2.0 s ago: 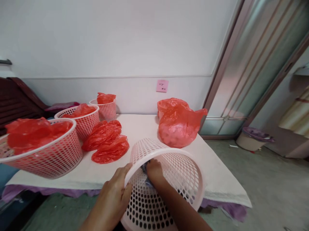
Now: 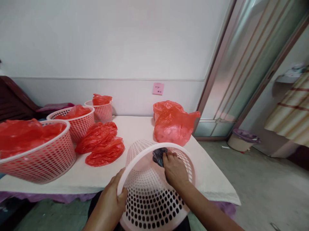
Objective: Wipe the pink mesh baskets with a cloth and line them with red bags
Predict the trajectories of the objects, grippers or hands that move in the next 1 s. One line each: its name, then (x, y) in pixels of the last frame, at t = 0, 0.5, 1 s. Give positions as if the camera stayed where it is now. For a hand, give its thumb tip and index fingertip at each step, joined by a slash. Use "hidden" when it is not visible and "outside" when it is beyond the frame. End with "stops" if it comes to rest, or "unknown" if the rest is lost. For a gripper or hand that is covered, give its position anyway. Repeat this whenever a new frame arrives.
blue-gray cloth: (160, 157) (152, 169) (144, 183)
left hand: (124, 187)/(130, 168) (123, 190)/(127, 171) (121, 188)/(123, 170)

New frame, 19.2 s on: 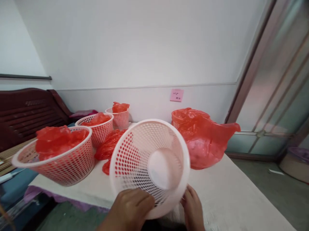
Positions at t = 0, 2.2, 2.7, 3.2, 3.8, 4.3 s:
pink mesh basket: (151, 168) (173, 156) (173, 156) (173, 156) (174, 167) (182, 190)
red plastic bag: (113, 165) (113, 165) (118, 154) (114, 158) (93, 165) hidden
left hand: (151, 205)/(155, 206) (123, 171)/(125, 170) (124, 147)/(123, 146) (125, 173)/(127, 177) (106, 168)/(112, 165) outside

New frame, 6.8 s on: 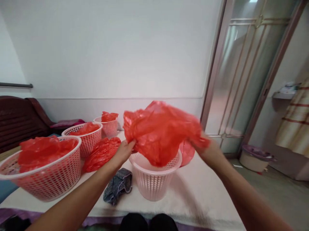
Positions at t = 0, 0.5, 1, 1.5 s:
red plastic bag: (162, 132) (154, 150) (159, 150) (158, 151)
left hand: (138, 138)/(140, 138) (139, 155)/(138, 148) (146, 145)/(152, 131) (151, 168)/(146, 170)

